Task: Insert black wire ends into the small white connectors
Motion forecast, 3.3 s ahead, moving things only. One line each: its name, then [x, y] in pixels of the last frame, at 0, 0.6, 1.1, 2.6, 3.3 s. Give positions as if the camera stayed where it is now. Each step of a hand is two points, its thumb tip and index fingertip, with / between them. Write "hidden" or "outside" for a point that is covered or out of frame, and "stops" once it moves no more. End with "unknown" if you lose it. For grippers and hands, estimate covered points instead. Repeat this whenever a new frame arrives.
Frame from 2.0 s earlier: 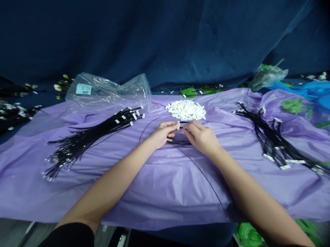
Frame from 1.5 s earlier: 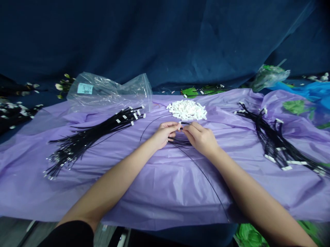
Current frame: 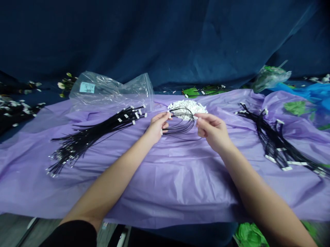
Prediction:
black wire bundle with white connectors: [185, 127] [183, 135] [183, 136] stops
left hand: [172, 112]/[172, 115] [181, 120]/[179, 122] [181, 120]/[180, 122] stops
right hand: [199, 119]/[197, 117] [187, 128]/[186, 131] stops

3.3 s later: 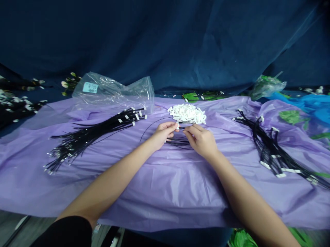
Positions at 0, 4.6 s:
left hand: [180, 123]/[181, 126] [127, 106]/[123, 106]

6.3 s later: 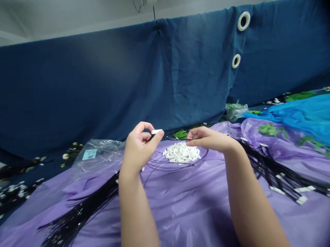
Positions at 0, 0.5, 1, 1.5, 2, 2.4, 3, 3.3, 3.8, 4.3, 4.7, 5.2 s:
black wire bundle with white connectors: [170, 162] [149, 153] [172, 152] [179, 151] [187, 148] [192, 151] [193, 160] [189, 162] [182, 170] stops
small white connector: hidden hidden [190, 146] [188, 126] [184, 122] [177, 120] [177, 123] [179, 126] [175, 132] [176, 130] stops
left hand: [163, 131]/[156, 135] [146, 128]/[147, 130] [158, 126]/[158, 127] [165, 128]/[162, 133] [175, 135]/[177, 129] [182, 121]/[180, 123] [178, 120]/[180, 124] [180, 123]/[181, 129] [177, 128]/[177, 136] [178, 127]/[177, 135] [176, 125]/[177, 134] [177, 125]/[178, 135]
right hand: [184, 146]/[189, 144] [195, 137]/[192, 137] [188, 148]/[190, 147] [189, 126]/[188, 126] [186, 124]/[188, 123] [181, 124]/[183, 125] [182, 143]/[183, 149] [183, 144]/[186, 147] [209, 134]/[202, 133] [225, 100]/[223, 98] [187, 126]/[189, 127] [187, 125]/[189, 127]

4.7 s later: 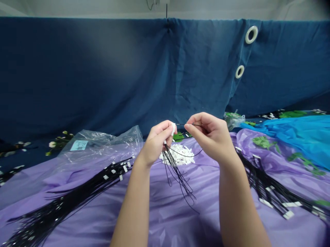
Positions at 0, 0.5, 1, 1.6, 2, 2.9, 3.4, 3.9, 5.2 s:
black wire bundle with white connectors: [177, 172] [178, 172] [177, 171] [177, 172] [176, 171] [178, 163] [178, 164] stops
small white connector: [174, 128] [175, 129] [176, 129] [177, 132] [178, 132] [166, 122] stops
left hand: [175, 125]/[175, 135] [177, 125]/[177, 136] [177, 126]/[175, 138] [179, 127]/[177, 138] [180, 127]/[178, 138] [169, 118]/[169, 126] [170, 120]/[171, 128] [173, 122]/[172, 131] [170, 124]/[170, 134]
right hand: [187, 127]/[189, 128] [188, 126]/[189, 128] [188, 127]/[185, 130] [184, 129]/[183, 132] [185, 128]/[183, 132] [171, 142]/[171, 148] [173, 142]/[173, 148] [173, 141]/[176, 148] [254, 99]/[242, 97]

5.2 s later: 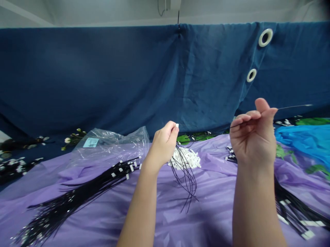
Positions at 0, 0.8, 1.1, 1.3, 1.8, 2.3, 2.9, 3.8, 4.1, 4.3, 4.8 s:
black wire bundle with white connectors: [186, 168] [184, 167] [184, 167] [184, 167] [184, 167] [184, 168] [186, 171] [187, 166] [188, 158] [193, 164] [194, 168]
small white connector: [177, 126] [180, 125] [180, 126] [181, 126] [181, 127] [181, 129] [187, 134] [182, 124] [170, 118] [171, 117] [173, 119]
left hand: [179, 127]/[179, 136] [182, 122]/[185, 125] [183, 123]/[186, 126] [183, 124]/[186, 126] [183, 124]/[187, 127] [183, 125]/[186, 130] [190, 131]/[188, 142] [185, 121]/[187, 126] [171, 114]/[177, 116] [171, 113]/[177, 115] [172, 117]/[178, 117]
right hand: [270, 104]/[256, 102] [200, 130]/[199, 135] [202, 130]/[201, 135] [201, 130]/[201, 134] [203, 129]/[201, 135] [203, 129]/[198, 132] [196, 131]/[194, 134] [206, 126]/[205, 124] [189, 148]/[186, 155] [183, 147]/[181, 154] [180, 144]/[181, 149]

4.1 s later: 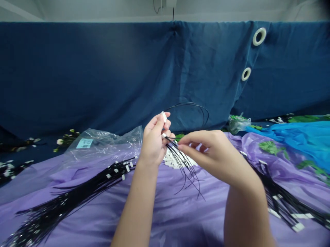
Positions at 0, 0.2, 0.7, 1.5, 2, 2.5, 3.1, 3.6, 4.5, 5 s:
black wire bundle with white connectors: [182, 158] [187, 164] [188, 168] [188, 170] [177, 164] [182, 164] [182, 165] [183, 168] [181, 166] [181, 166]
small white connector: [164, 117] [165, 116] [167, 118] [172, 123] [162, 122] [171, 124] [173, 125] [178, 127] stops
left hand: [165, 114]/[171, 115] [164, 112]/[171, 115] [166, 116]/[172, 117] [171, 122]/[175, 122] [163, 121]/[167, 121] [173, 121]/[176, 124] [176, 121]/[177, 124] [180, 126]/[182, 126] [180, 123]/[182, 126] [181, 123]/[183, 127]
right hand: [183, 148]/[180, 154] [178, 147]/[175, 154] [174, 143]/[175, 149] [176, 134]/[176, 138] [223, 139]/[217, 143] [252, 120]/[242, 121] [223, 118]/[226, 122] [193, 130]/[191, 133] [200, 128]/[198, 133] [200, 128]/[199, 133]

